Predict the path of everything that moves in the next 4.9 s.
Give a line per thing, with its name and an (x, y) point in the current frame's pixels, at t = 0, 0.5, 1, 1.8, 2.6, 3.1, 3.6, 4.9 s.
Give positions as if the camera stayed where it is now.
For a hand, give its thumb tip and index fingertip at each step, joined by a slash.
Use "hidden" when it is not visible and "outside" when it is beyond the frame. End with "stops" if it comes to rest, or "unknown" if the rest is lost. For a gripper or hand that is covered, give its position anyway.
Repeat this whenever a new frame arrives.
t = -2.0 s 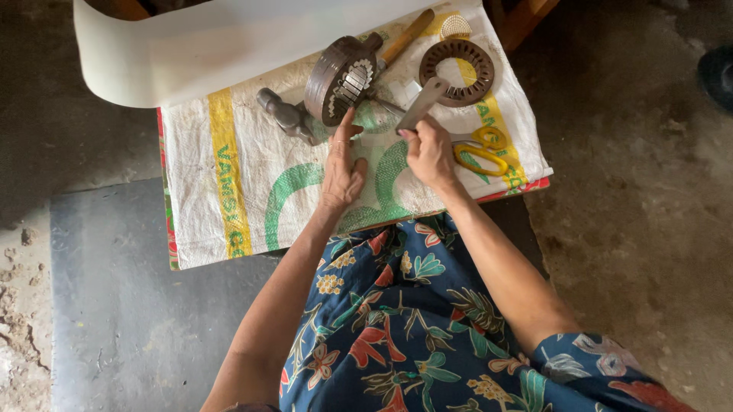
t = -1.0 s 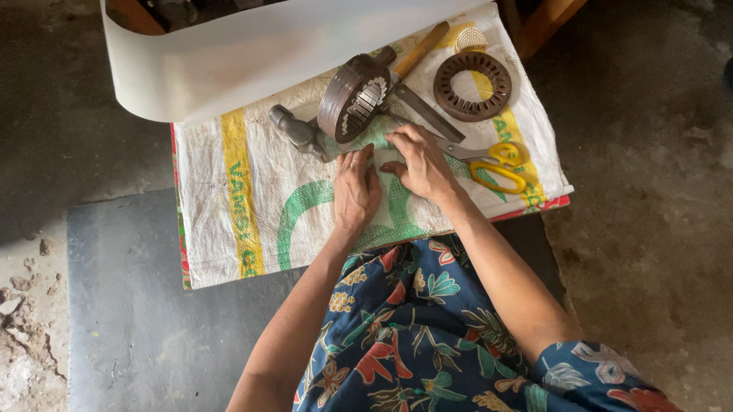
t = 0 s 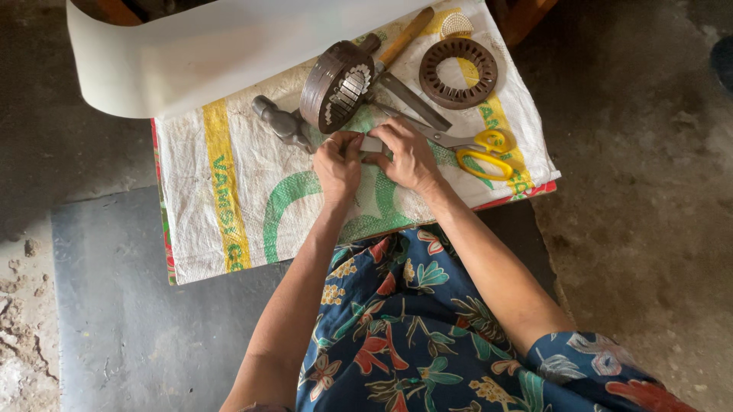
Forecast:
left hand: (357, 138)/(357, 137) (360, 139)/(359, 136) (361, 141)/(358, 135) (357, 144)/(359, 140) (359, 141)/(361, 138) (367, 149)/(367, 144) stops
right hand: (367, 157)/(373, 132) (366, 155)/(374, 129) (372, 152)/(374, 134) (372, 152)/(374, 138) (379, 146)/(375, 135) (382, 146)/(378, 142) (372, 159)/(370, 135) (380, 149)/(381, 146)

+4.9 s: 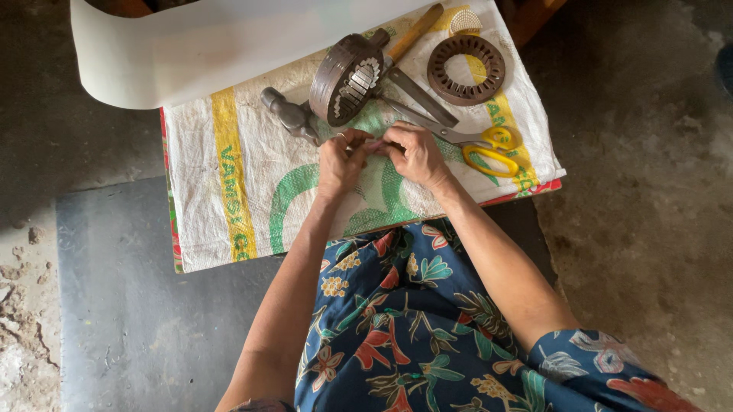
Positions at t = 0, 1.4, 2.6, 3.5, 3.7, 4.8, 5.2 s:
left hand: (372, 143)/(370, 139) (373, 143)/(372, 142) (368, 140)/(368, 137) (317, 50)/(327, 86) (318, 47)/(332, 82) (348, 31)/(337, 80) (348, 30)/(340, 78)
right hand: (387, 146)/(389, 143) (377, 147)/(380, 143) (373, 149)/(370, 148) (381, 99)/(383, 98) (380, 100)/(381, 98) (376, 105)/(377, 109) (378, 105)/(376, 106)

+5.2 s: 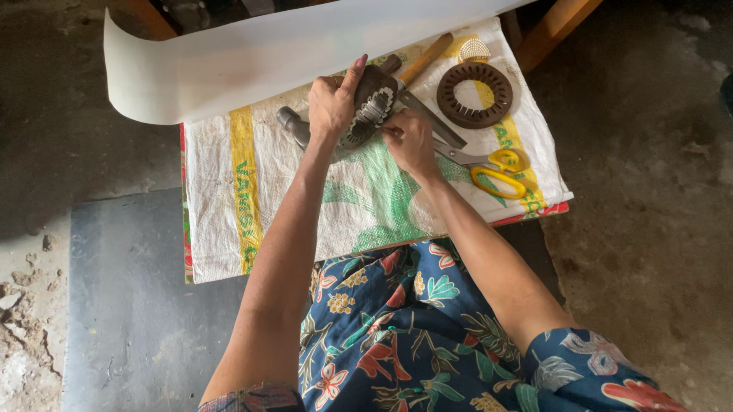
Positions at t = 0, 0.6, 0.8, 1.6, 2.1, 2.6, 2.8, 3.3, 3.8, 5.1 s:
right hand: (387, 128)/(386, 129) (385, 133)/(383, 135) (383, 131)/(381, 131) (386, 125)/(384, 127) (394, 127)/(389, 132) (372, 138)/(389, 123) (381, 141)/(390, 135) (393, 130)/(391, 135) (393, 131)/(392, 135) (385, 130)/(386, 133)

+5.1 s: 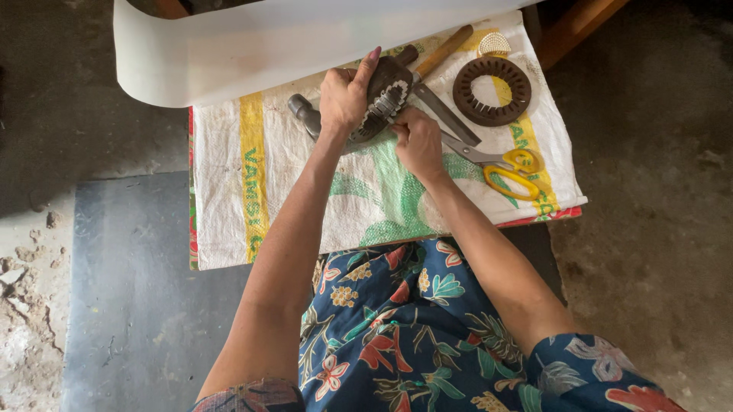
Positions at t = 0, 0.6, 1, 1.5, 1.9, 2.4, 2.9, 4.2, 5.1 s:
right hand: (397, 125)/(397, 128) (394, 122)/(392, 121) (394, 126)/(399, 125) (398, 123)/(398, 124) (392, 121)/(393, 121) (390, 119)/(403, 107) (385, 131)/(406, 82) (393, 133)/(396, 131) (392, 136)/(391, 130)

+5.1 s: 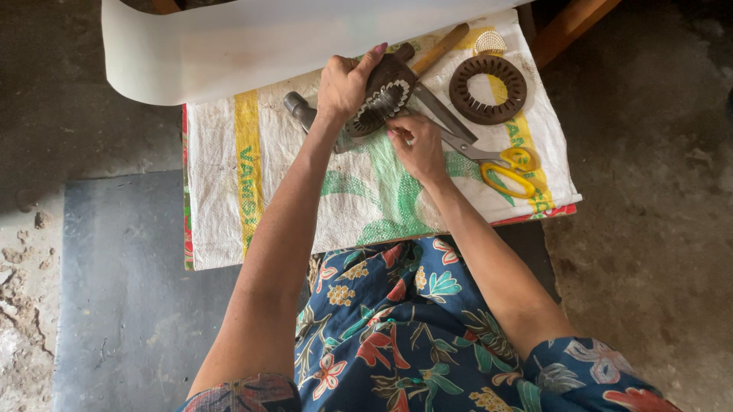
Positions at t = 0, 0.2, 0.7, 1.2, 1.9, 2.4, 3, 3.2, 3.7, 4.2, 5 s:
left hand: (381, 46)/(365, 84) (381, 46)/(364, 90) (382, 44)/(367, 85) (381, 44)/(366, 87) (380, 45)/(364, 88) (380, 45)/(367, 87) (377, 44)/(370, 73) (379, 45)/(372, 66) (379, 46)/(369, 85) (379, 47)/(373, 78) (372, 55)/(372, 92)
right hand: (390, 131)/(389, 125) (390, 133)/(389, 124) (393, 135)/(392, 125) (392, 140)/(391, 123) (399, 136)/(392, 123) (395, 136)/(391, 125) (395, 139)/(390, 126) (403, 132)/(395, 121) (404, 134)/(397, 120) (404, 133)/(396, 120) (424, 122)/(419, 110)

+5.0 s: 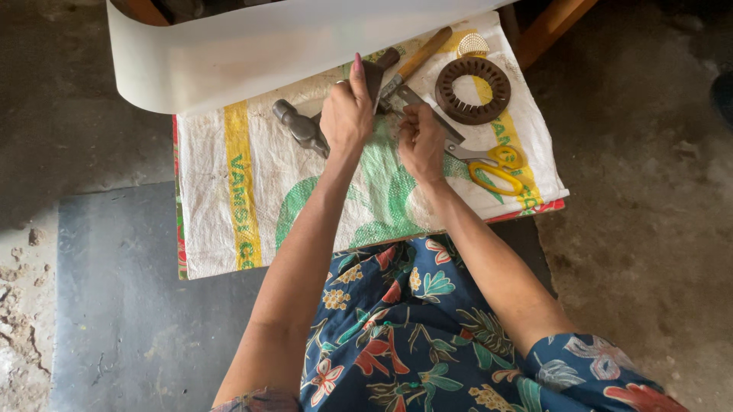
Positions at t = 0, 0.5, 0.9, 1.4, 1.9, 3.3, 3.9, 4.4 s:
thick motor stator with white slot liners: (366, 92) (387, 107) (389, 107) (377, 100) (357, 99) stops
small translucent plastic insulation piece: hidden hidden hidden hidden (399, 116) (419, 114) (459, 90) hidden
left hand: (358, 61)/(360, 97) (418, 70)/(401, 101) (418, 72)/(399, 100) (362, 77)/(370, 99) (319, 80)/(314, 92) (417, 158)/(406, 154) (408, 150)/(398, 146) (405, 149)/(395, 145)
right hand: (412, 126)/(407, 114) (416, 119)/(413, 105) (410, 120)/(412, 109) (414, 124)/(410, 118) (412, 126)/(409, 121) (423, 118)/(418, 110) (463, 100)/(463, 88) (429, 112)/(431, 104)

